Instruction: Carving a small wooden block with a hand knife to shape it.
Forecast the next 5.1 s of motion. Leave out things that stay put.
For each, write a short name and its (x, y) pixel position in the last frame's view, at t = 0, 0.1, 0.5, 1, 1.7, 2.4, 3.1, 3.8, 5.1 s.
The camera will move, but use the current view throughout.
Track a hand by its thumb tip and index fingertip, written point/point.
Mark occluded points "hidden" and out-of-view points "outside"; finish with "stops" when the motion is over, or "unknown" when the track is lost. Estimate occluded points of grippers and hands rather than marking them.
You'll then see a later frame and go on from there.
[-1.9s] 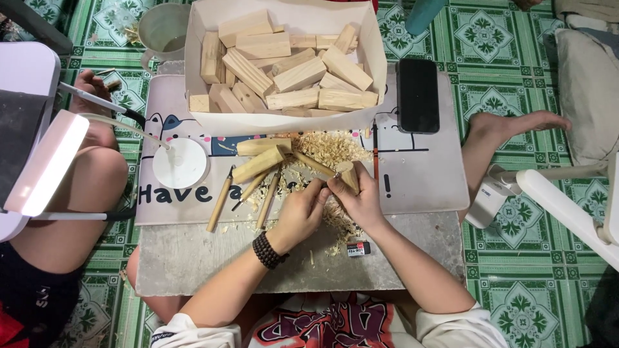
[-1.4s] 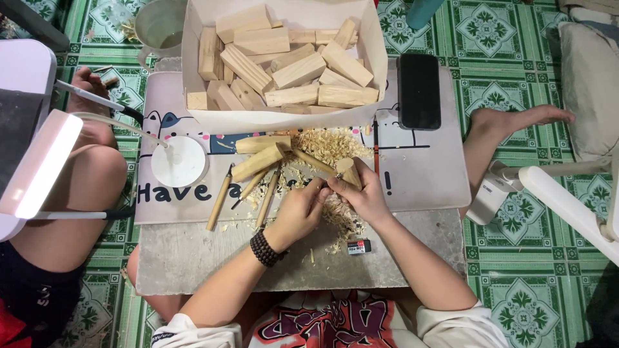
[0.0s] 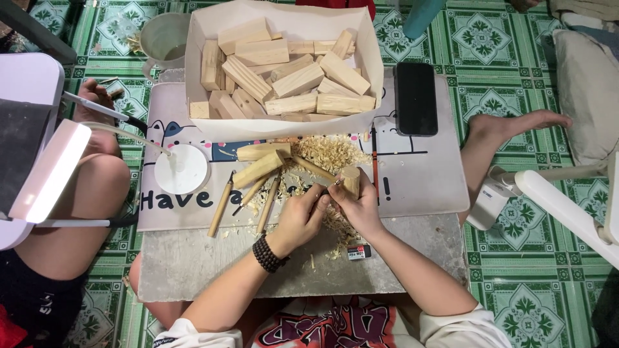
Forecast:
dark-handled carving knife: (324, 191) (324, 192) (323, 191) (323, 191) (323, 188) (323, 189) (323, 190) (322, 188) (331, 277)
left hand: (328, 197)/(330, 198) (328, 197)/(329, 198) (329, 197)/(328, 197) (330, 196)/(324, 202) (328, 194)/(324, 199) (329, 195)/(324, 203) (331, 192)/(326, 201) (328, 193)/(330, 194) (347, 297)/(374, 303)

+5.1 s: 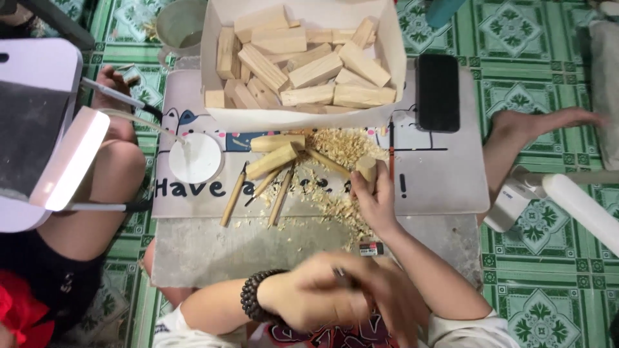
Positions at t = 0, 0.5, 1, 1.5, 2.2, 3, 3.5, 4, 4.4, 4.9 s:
dark-handled carving knife: (346, 278) (332, 213) (325, 179) (324, 180) (332, 182) stops
left hand: (363, 301)/(390, 308) (405, 318)/(430, 330) (346, 181)/(335, 182) (337, 181)/(335, 173) (337, 188)/(339, 182) (328, 192)/(329, 187) (338, 192)/(337, 194) stops
right hand: (354, 173)/(358, 171) (352, 173)/(353, 173) (366, 163)/(366, 157) (361, 164)/(360, 155) (348, 177)/(351, 162) (338, 179)/(347, 172) (343, 182)/(353, 174) (344, 177)/(350, 174) (345, 175)/(349, 178) (344, 177)/(353, 168)

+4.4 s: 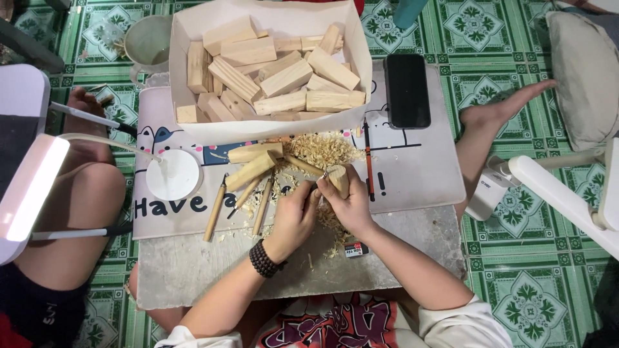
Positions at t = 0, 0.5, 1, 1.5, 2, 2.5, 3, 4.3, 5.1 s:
right hand: (325, 178)/(330, 180) (325, 180)/(333, 170) (326, 177)/(330, 185) (328, 177)/(331, 163) (328, 177)/(330, 169) (327, 180)/(333, 167) (325, 181)/(334, 174) (325, 178)/(328, 166) (323, 176)/(332, 177)

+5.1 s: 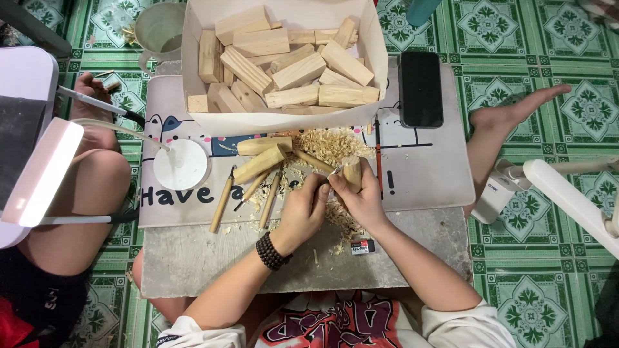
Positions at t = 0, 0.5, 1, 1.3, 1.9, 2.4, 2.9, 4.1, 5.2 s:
right hand: (333, 171)/(342, 173) (333, 178)/(341, 172) (334, 175)/(340, 172) (332, 174)/(335, 183) (337, 176)/(343, 170) (339, 174)/(349, 164) (331, 176)/(339, 148) (337, 176)/(346, 169) (343, 171)/(348, 165)

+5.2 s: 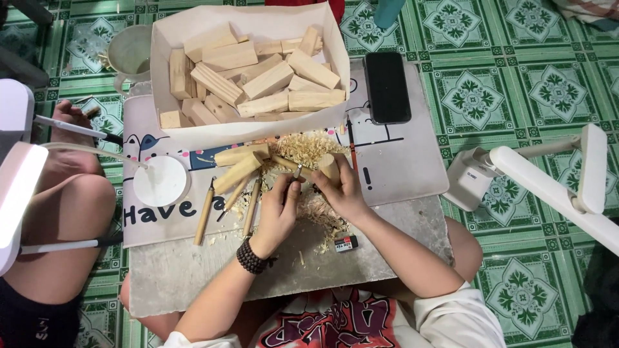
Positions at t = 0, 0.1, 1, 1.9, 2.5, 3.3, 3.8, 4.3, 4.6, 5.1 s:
left hand: (295, 183)/(303, 182) (299, 186)/(305, 182) (307, 193)/(310, 189) stops

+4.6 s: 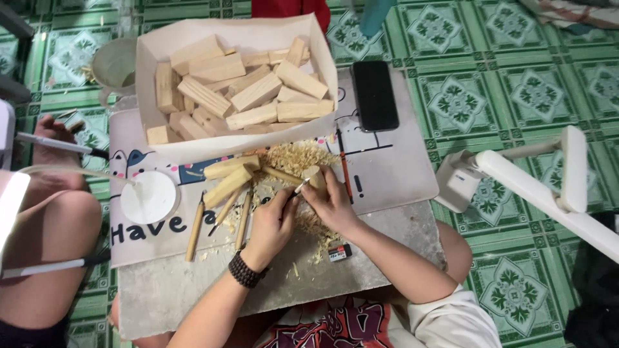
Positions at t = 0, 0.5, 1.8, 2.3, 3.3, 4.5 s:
small wooden block with rounded end: (315, 180) (315, 181) (315, 182) (315, 185) (318, 182) (290, 194)
dark-handled carving knife: (294, 192) (295, 196) (299, 197) (294, 196) (290, 191) (277, 206)
left hand: (297, 198)/(301, 190) (299, 200)/(302, 192) (306, 203)/(307, 195) (299, 203)/(300, 193) (293, 196)/(295, 193) (285, 211)/(300, 215)
right hand: (303, 188)/(311, 173) (305, 190)/(306, 178) (305, 190)/(306, 173) (300, 189)/(306, 180) (299, 184)/(311, 176) outside

